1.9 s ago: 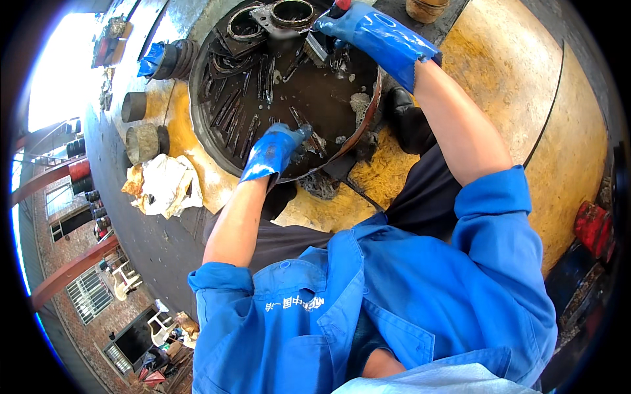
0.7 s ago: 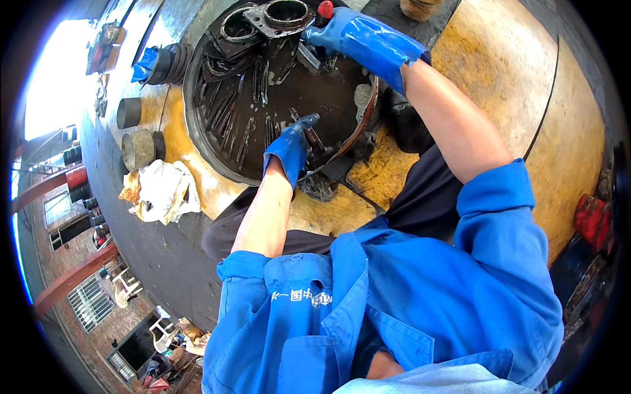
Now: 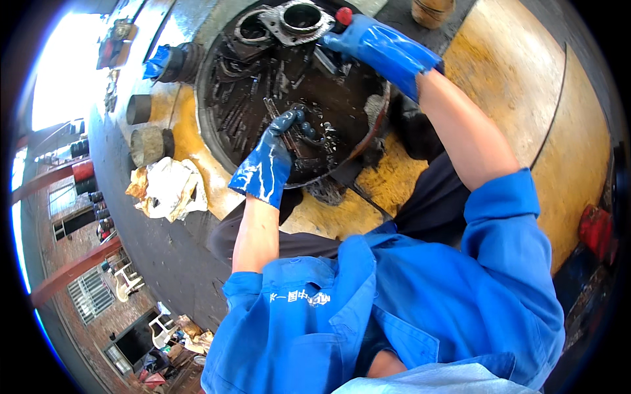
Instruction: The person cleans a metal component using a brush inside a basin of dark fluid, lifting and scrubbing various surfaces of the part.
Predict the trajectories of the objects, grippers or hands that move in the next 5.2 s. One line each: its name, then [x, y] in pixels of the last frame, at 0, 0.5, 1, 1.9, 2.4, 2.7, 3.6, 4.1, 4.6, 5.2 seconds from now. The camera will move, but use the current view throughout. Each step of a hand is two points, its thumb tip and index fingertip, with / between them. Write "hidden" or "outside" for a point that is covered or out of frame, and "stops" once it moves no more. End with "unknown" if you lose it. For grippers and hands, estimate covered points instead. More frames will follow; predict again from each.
red-handled brush: [332, 45] [335, 45] [331, 59] [331, 89] [334, 89] [337, 82] [334, 76] [334, 71] [331, 64] [335, 64]
square metal flange housing: hidden [221, 86] [225, 100] [228, 107] stops
bunch of oily metal rods: [284, 128] [301, 148] stops
left hand: [290, 120]/[300, 111] [246, 96]/[240, 92] [242, 125]/[231, 110] [334, 147]/[308, 132] [329, 130]/[324, 117] [346, 139]/[344, 134] [314, 147]/[311, 142] [322, 148]/[323, 138] [326, 130]/[325, 119] [319, 124]/[318, 117]
right hand: [325, 41]/[338, 43] [320, 45]/[344, 44] [319, 57]/[332, 57] [324, 87]/[338, 83] [327, 87]/[337, 80] [324, 80]/[335, 73] [328, 73]/[337, 66] [326, 70]/[335, 65] [326, 66]/[333, 58] [328, 62]/[335, 53]

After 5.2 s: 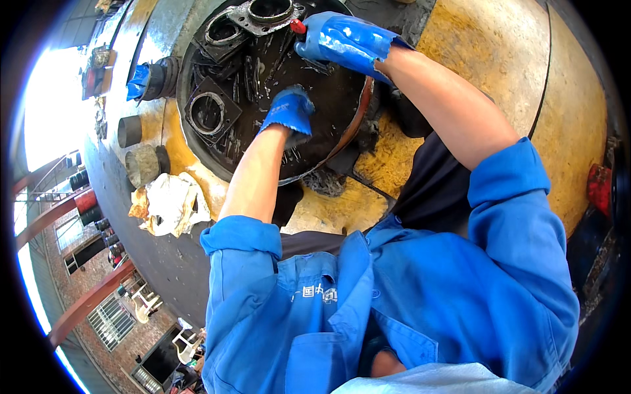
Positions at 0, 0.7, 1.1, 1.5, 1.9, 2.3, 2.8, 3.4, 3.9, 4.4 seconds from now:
red-handled brush: [309, 49] [310, 42] [310, 41] [311, 39] [312, 36] [316, 33] [316, 25] [322, 21] [325, 15] [331, 18]
left hand: [306, 114]/[304, 108] [299, 104]/[295, 103] [295, 93]/[291, 89] [261, 98]/[276, 88] [262, 92]/[274, 83] [259, 100]/[269, 85] [285, 98]/[280, 101] [282, 100]/[277, 103] [306, 83]/[303, 84] [312, 78]/[308, 78]
right hand: [301, 48]/[308, 38] [307, 42]/[315, 38] [309, 39]/[317, 34] [310, 35]/[319, 33] [309, 33]/[318, 30] [313, 28]/[320, 25] [315, 20]/[324, 19] [318, 15]/[327, 14] [340, 12]/[348, 19] [341, 11]/[344, 22]

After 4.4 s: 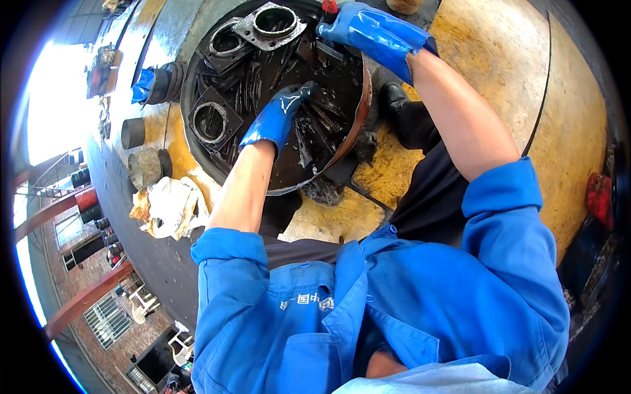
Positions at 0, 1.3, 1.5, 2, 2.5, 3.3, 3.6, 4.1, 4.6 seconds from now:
red-handled brush: [329, 33] [301, 77] [309, 88] [309, 92] [308, 94] [307, 90] [291, 61] [285, 62] [276, 96]
bunch of oily metal rods: [312, 141] [307, 129] [306, 128] [299, 137] stops
left hand: [310, 92]/[308, 91] [322, 138]/[302, 130] [317, 140]/[305, 131] [297, 140]/[298, 136] [302, 141]/[295, 141] [292, 131]/[298, 133] [297, 131]/[305, 131] [299, 136]/[302, 133] [303, 133]/[309, 135]
right hand: [338, 27]/[341, 38] [288, 78]/[299, 71] [296, 88]/[308, 79] [296, 94]/[312, 83] [295, 94]/[309, 84] [298, 88]/[313, 78] [285, 50]/[304, 53] [292, 44]/[290, 57] [291, 110]/[317, 108]

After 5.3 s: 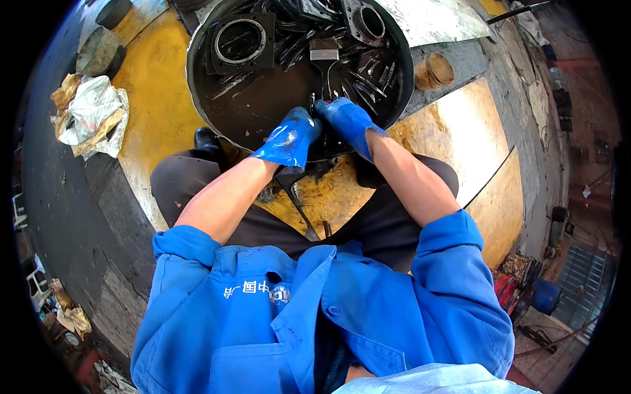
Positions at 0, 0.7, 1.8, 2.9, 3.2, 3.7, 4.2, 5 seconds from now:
red-handled brush: [324, 67] [327, 63] [325, 55] [323, 95] [318, 89] [318, 86] [315, 82] [318, 89]
square metal flange housing: hidden hidden hidden [309, 85] [304, 84] [299, 81] [296, 81] [303, 79]
bunch of oily metal rods: [314, 110] [296, 111] hidden hidden hidden hidden hidden hidden
left hand: [320, 121]/[308, 121] [300, 102]/[292, 109] [320, 116]/[312, 103] [302, 71]/[304, 70] [296, 67]/[296, 64] [289, 64]/[292, 65] [281, 59]/[288, 66] [294, 80]/[286, 75]
right hand: [317, 107]/[323, 115] [334, 99]/[341, 101] [343, 78]/[345, 83] [321, 93]/[318, 90] [319, 108]/[304, 99] [317, 82]/[318, 80] [324, 73]/[316, 73] [317, 86]/[315, 84]

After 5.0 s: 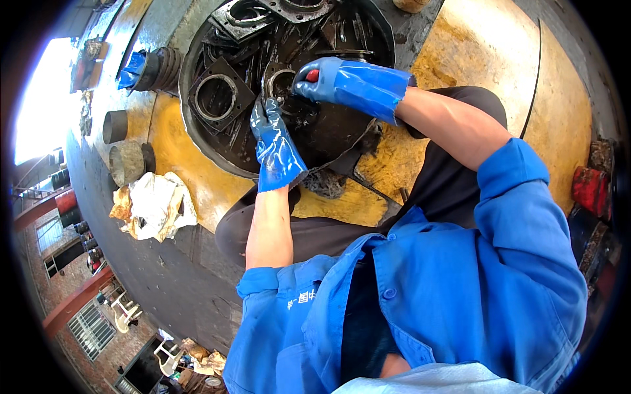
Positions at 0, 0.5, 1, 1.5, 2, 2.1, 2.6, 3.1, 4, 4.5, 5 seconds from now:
red-handled brush: [304, 91] [299, 90] [298, 74] [289, 67] [302, 113] [308, 118] [298, 78] [288, 60] [310, 65] [296, 76] [285, 85]
left hand: [276, 101]/[271, 96] [266, 84]/[272, 86] [255, 92]/[272, 88] [245, 101]/[263, 90] [238, 99]/[257, 83] [236, 100]/[255, 83] [254, 98]/[268, 85] [252, 104]/[269, 94] [262, 94]/[276, 86] [260, 95]/[273, 87] [239, 102]/[255, 91]
right hand: [299, 90]/[299, 87] [312, 104]/[298, 101] [299, 61]/[294, 64] [286, 62]/[285, 63] [315, 121]/[304, 119] [327, 123]/[318, 122] [306, 85]/[297, 81] [288, 61]/[282, 56] [308, 61]/[305, 60] [307, 59]/[299, 61] [295, 66]/[286, 69]

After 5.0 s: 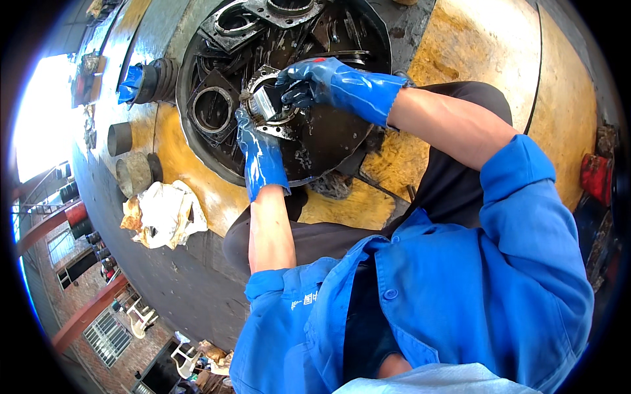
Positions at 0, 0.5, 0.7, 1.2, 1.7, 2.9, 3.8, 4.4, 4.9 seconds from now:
red-handled brush: [279, 93] [289, 97] [287, 94] [289, 89] [287, 93] [287, 92] [294, 98] [293, 97] [278, 114]
left hand: [236, 112]/[251, 99] [253, 103]/[265, 91] [251, 104]/[269, 91] [262, 107]/[275, 93] [260, 103]/[271, 96] [262, 124]/[261, 112] [264, 126]/[260, 115] [257, 109]/[269, 107] [250, 119]/[252, 114]
right hand: [287, 72]/[279, 76] [296, 105]/[287, 99] [305, 105]/[288, 103] [286, 80]/[286, 79] [306, 109]/[289, 110] [285, 88]/[280, 84] [293, 99]/[286, 98] [310, 104]/[295, 103] [295, 126]/[282, 124]

